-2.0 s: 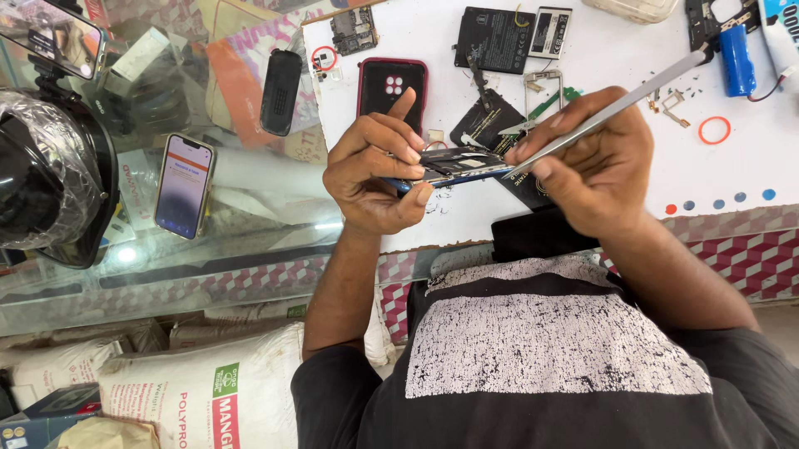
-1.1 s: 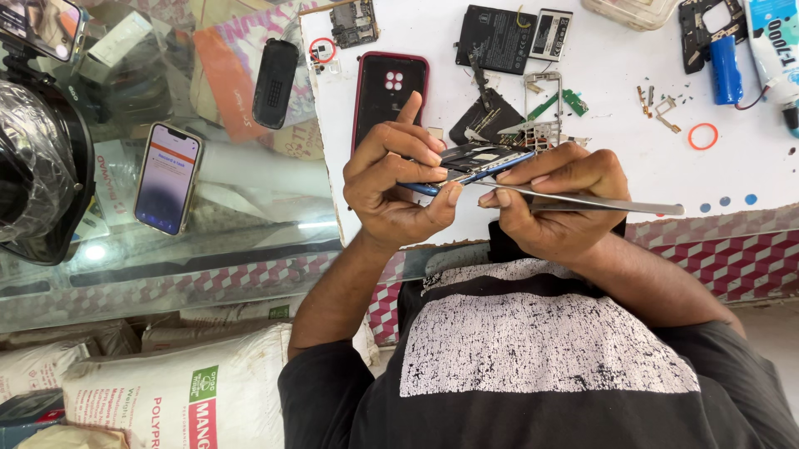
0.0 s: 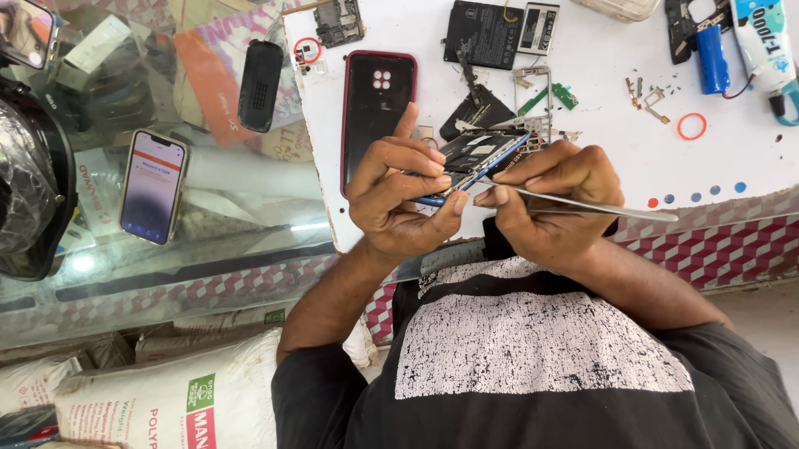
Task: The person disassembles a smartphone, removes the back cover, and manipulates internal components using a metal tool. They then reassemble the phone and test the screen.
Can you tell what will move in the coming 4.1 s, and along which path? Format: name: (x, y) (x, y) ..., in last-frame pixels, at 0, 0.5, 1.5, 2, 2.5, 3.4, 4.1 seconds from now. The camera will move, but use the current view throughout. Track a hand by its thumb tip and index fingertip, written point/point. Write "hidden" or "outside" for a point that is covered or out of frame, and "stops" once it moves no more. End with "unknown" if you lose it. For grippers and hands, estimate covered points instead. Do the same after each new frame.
long metal tweezers: (578, 203) (564, 235) (572, 221) (611, 191) (681, 142) (658, 135) (577, 197)
left hand: (465, 198)/(445, 188) (468, 204)/(447, 193) (466, 206)/(446, 196) (471, 205)/(447, 196) (448, 203)/(433, 187) (438, 191)/(419, 179) (464, 194)/(440, 184)
right hand: (504, 186)/(543, 177) (490, 198)/(531, 200) (496, 196)/(533, 191) (535, 170)/(561, 170) (608, 118)/(650, 99) (598, 136)/(617, 115) (504, 189)/(535, 174)

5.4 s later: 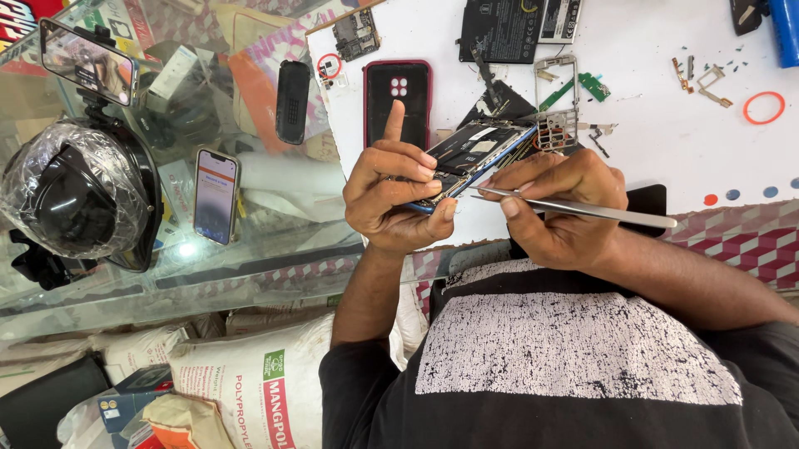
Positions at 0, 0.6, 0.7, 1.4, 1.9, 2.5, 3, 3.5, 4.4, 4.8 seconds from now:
blue smartphone without back cover: (469, 158) (466, 155) (464, 152) (465, 154) (466, 153) (456, 153) (449, 155) (432, 160) (402, 171) (414, 171)
long metal tweezers: (574, 208) (560, 223) (559, 223) (561, 213) (554, 220) (576, 250) (638, 207) (723, 48) (722, 44) (705, 39)
left hand: (457, 204)/(435, 192) (456, 200)/(438, 191) (459, 200)/(440, 190) (456, 196)/(437, 186) (454, 199)/(435, 188) (442, 195)/(425, 186) (426, 198)/(413, 188) (379, 190)/(375, 177) (326, 202)/(334, 184) (350, 200)/(358, 181)
right hand: (508, 193)/(535, 181) (498, 195)/(529, 191) (498, 195)/(531, 190) (494, 191)/(528, 181) (490, 199)/(524, 192) (527, 190)/(543, 206) (580, 157)/(601, 156) (702, 80)/(728, 82) (736, 68)/(747, 78) (624, 73)/(619, 72)

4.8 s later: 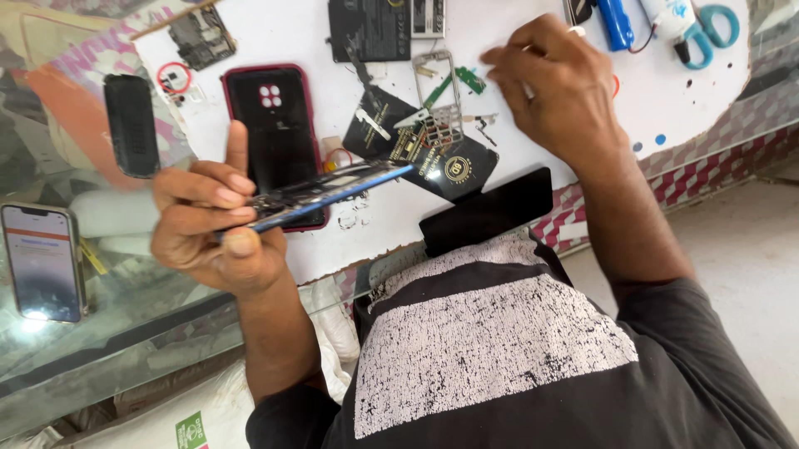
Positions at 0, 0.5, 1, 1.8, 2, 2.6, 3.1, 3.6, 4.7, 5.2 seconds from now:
blue smartphone without back cover: (315, 193) (326, 202) (326, 205) (325, 203) (329, 207) (332, 208) (324, 208) (321, 208) (307, 202) (302, 200)
left hand: (240, 243)/(247, 215) (272, 239)/(272, 211) (281, 234)/(282, 211) (287, 222)/(282, 208) (293, 229)/(290, 212) (304, 232)/(297, 215) (303, 219)/(296, 208) (307, 211)/(297, 206) (296, 196)/(289, 198) (290, 195)/(285, 194)
right hand: (498, 70)/(494, 68) (463, 90)/(458, 88) (486, 82)/(492, 73) (433, 92)/(420, 92) (400, 139)/(389, 136) (380, 168)/(368, 161) (341, 210)/(341, 196) (331, 204)/(333, 197) (322, 206)/(305, 211) (316, 202)/(300, 210)

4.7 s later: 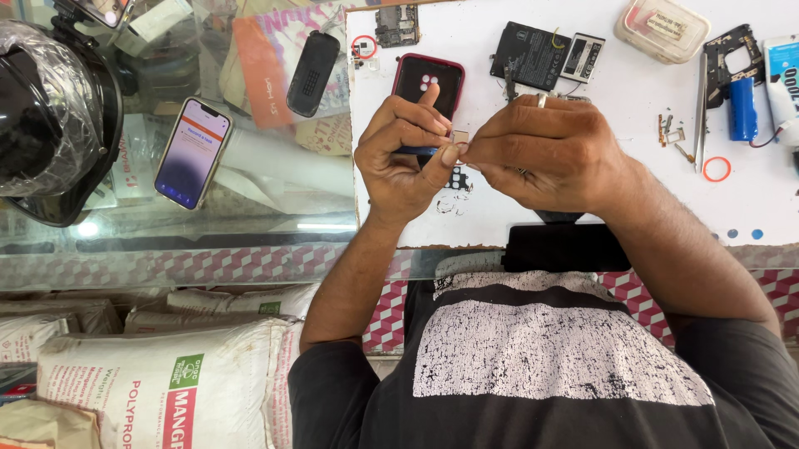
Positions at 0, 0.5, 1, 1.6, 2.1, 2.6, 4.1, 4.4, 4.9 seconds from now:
blue smartphone without back cover: (464, 152) (461, 149) (459, 145) (460, 145) (458, 146) (457, 143) (460, 142) (460, 130) (458, 129)
left hand: (455, 145)/(445, 146) (451, 142)/(443, 143) (450, 139)/(440, 140) (453, 139)/(442, 139) (447, 135)/(437, 137) (439, 130)/(431, 134) (442, 127)/(433, 131) (435, 112)/(429, 123) (395, 92)/(412, 106)
right hand: (475, 159)/(469, 154) (471, 155)/(464, 153) (470, 149)/(464, 146) (476, 143)/(472, 147) (484, 146)/(478, 147) (485, 139)/(482, 143) (490, 135)/(473, 137) (482, 129)/(481, 118) (452, 166)/(458, 88)

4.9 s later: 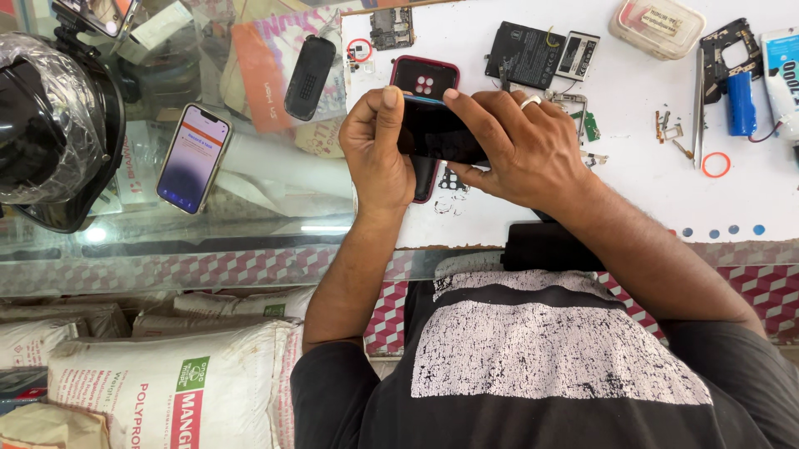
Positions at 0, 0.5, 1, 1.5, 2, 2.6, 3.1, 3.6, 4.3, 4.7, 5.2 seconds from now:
blue smartphone without back cover: (452, 131) (454, 136) (460, 144) (462, 147) (463, 147) (465, 152) (462, 151) (460, 152) (459, 151) (458, 153) (466, 155)
left hand: (388, 96)/(406, 109) (406, 99)/(420, 111) (413, 106)/(419, 119) (425, 110)/(428, 125) (424, 109)/(427, 130) (431, 111)/(432, 127) (430, 112)/(429, 128) (426, 106)/(427, 126) (413, 103)/(412, 132) (411, 108)/(412, 136) (434, 110)/(425, 134)
right hand: (447, 168)/(451, 91) (457, 167)/(458, 100) (461, 181)/(464, 92) (459, 180)/(461, 102) (458, 183)/(461, 102) (457, 188)/(464, 108) (453, 188)/(457, 110) (452, 187)/(468, 115) (453, 190)/(478, 115) (450, 190)/(472, 122) (452, 203)/(478, 112)

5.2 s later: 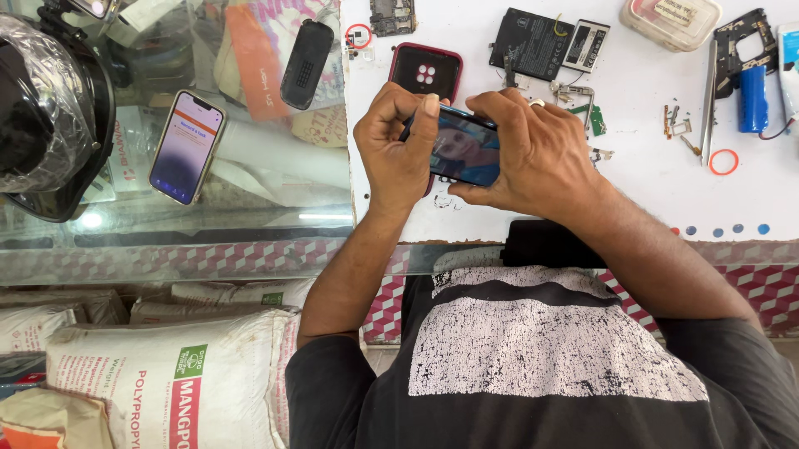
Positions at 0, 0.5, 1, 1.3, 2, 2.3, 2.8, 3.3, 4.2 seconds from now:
left hand: (435, 100)/(426, 125) (436, 100)/(429, 124) (439, 102)/(431, 126) (440, 101)/(432, 125) (443, 104)/(435, 127) (442, 103)/(436, 126) (439, 105)/(435, 121) (418, 98)/(413, 124) (417, 97)/(408, 124)
right hand: (453, 195)/(481, 101) (450, 185)/(464, 103) (449, 181)/(474, 98) (450, 181)/(467, 102) (453, 182)/(468, 102) (453, 182)/(468, 102) (451, 185)/(470, 93) (454, 188)/(474, 95) (450, 183)/(469, 100)

